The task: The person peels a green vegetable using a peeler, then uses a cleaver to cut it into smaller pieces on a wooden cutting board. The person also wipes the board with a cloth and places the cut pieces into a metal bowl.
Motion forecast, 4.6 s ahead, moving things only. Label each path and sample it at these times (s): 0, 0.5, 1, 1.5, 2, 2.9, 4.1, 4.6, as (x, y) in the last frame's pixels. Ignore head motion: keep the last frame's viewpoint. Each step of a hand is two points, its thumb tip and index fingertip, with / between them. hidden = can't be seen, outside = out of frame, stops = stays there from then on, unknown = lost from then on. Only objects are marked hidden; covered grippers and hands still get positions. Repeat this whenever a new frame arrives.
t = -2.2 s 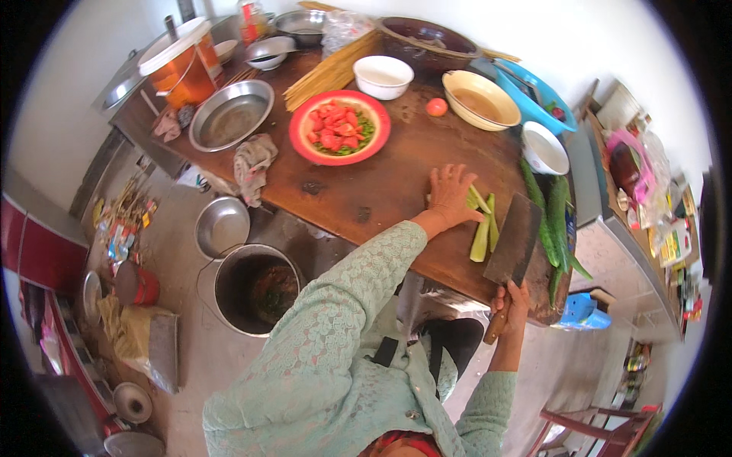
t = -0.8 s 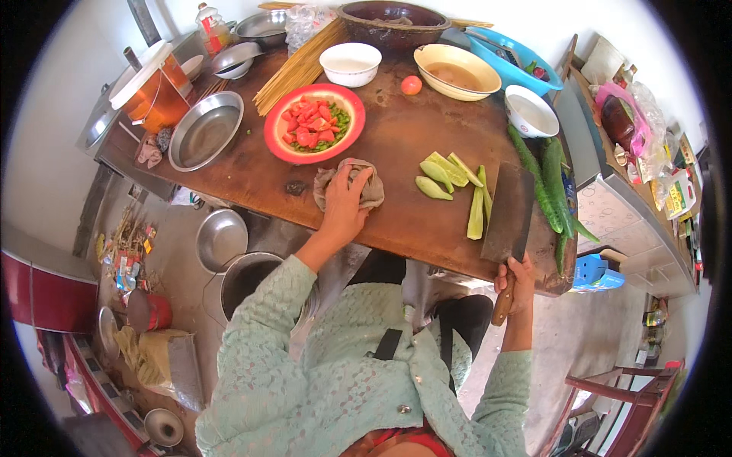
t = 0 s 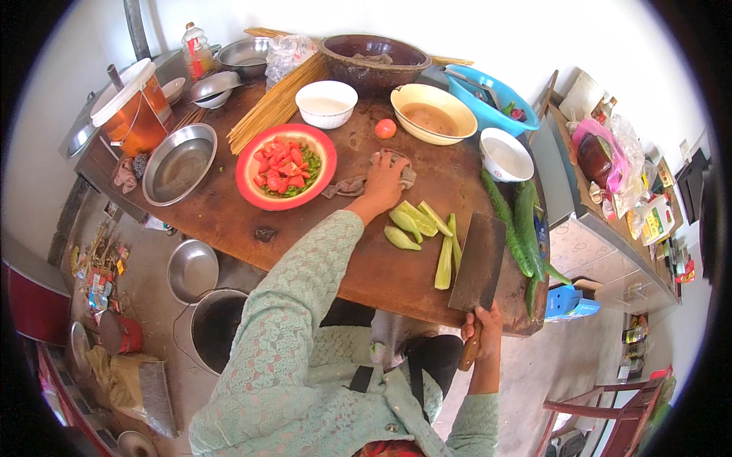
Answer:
cleaver with wooden handle: (477, 272) (476, 275) (477, 274) (474, 273) (475, 274) (485, 277) (498, 335) (500, 339)
gray-brown cloth: (377, 175) (407, 157) (362, 142) (357, 169) (301, 230) (367, 254) (357, 252) (357, 252)
narrow peeled cucumber strip: (455, 241) (455, 241) (455, 241) (455, 241) (455, 241) (455, 241) (454, 255) (460, 194)
small whole tomato: (385, 129) (385, 129) (365, 115) stops
left hand: (402, 188)/(408, 164) (409, 169)/(416, 157) (364, 155)/(363, 142) (354, 185)/(360, 166) (292, 249)/(291, 221) (354, 268)/(368, 253) (446, 244)/(457, 245) (450, 194)/(457, 189)
right hand: (479, 307)/(480, 298) (478, 310)/(479, 301) (478, 308)/(479, 297) (477, 304)/(476, 296) (476, 304)/(477, 298) (486, 308)/(484, 303) (483, 373)/(486, 360) (484, 378)/(488, 362)

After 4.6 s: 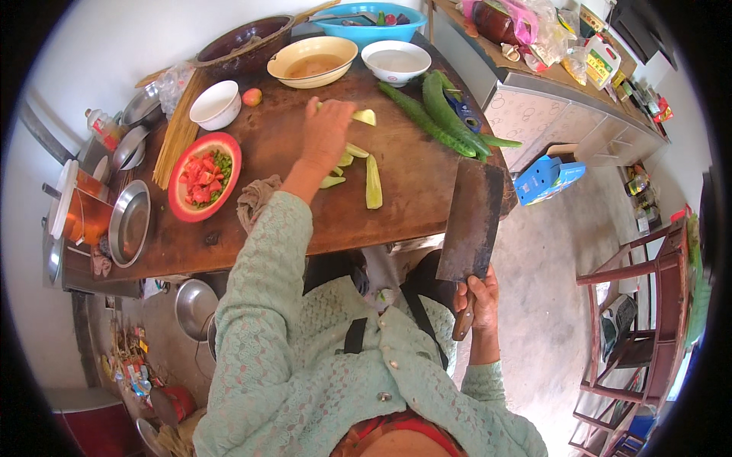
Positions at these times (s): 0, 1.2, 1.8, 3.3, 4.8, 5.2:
cleaver with wooden handle: (470, 231) (467, 223) (435, 207) (428, 197) (413, 192) (407, 187)
narrow peeled cucumber strip: (353, 114) (288, 140) stops
wide peeled cucumber strip: (373, 182) (395, 194) (400, 203) stops
left hand: (346, 119)/(351, 112) (396, 201)/(405, 192) (403, 213)/(411, 204) (402, 214)/(411, 204) (400, 211)/(404, 201) (400, 209)/(402, 201)
right hand: (473, 276)/(471, 259) (469, 274)/(472, 255) (466, 262)/(464, 214) (462, 250)/(454, 205) (456, 244)/(442, 200) (451, 232)/(434, 193)

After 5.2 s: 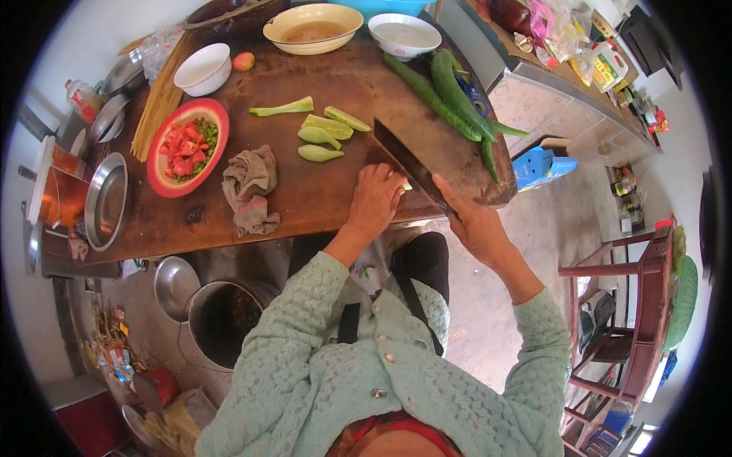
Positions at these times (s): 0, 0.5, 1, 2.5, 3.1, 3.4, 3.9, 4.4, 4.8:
cleaver with wooden handle: (412, 167) (403, 170) (412, 179) (425, 179) (410, 181) (417, 174) (414, 170) (408, 175) (398, 177)
wide peeled cucumber strip: (401, 184) (400, 184) (379, 188) (395, 184) stops
left hand: (400, 189)/(403, 181) (398, 190)/(400, 181) (390, 216)/(392, 208) (384, 195)/(391, 184) (384, 194)/(397, 179) (384, 194)/(395, 178) stops
right hand: (454, 218)/(441, 176) (449, 220)/(431, 182) (471, 215)/(464, 192) (464, 235)/(460, 191) (462, 235)/(443, 197) (463, 228)/(448, 190) (462, 222)/(445, 185) (457, 225)/(440, 187) (456, 229)/(434, 195)

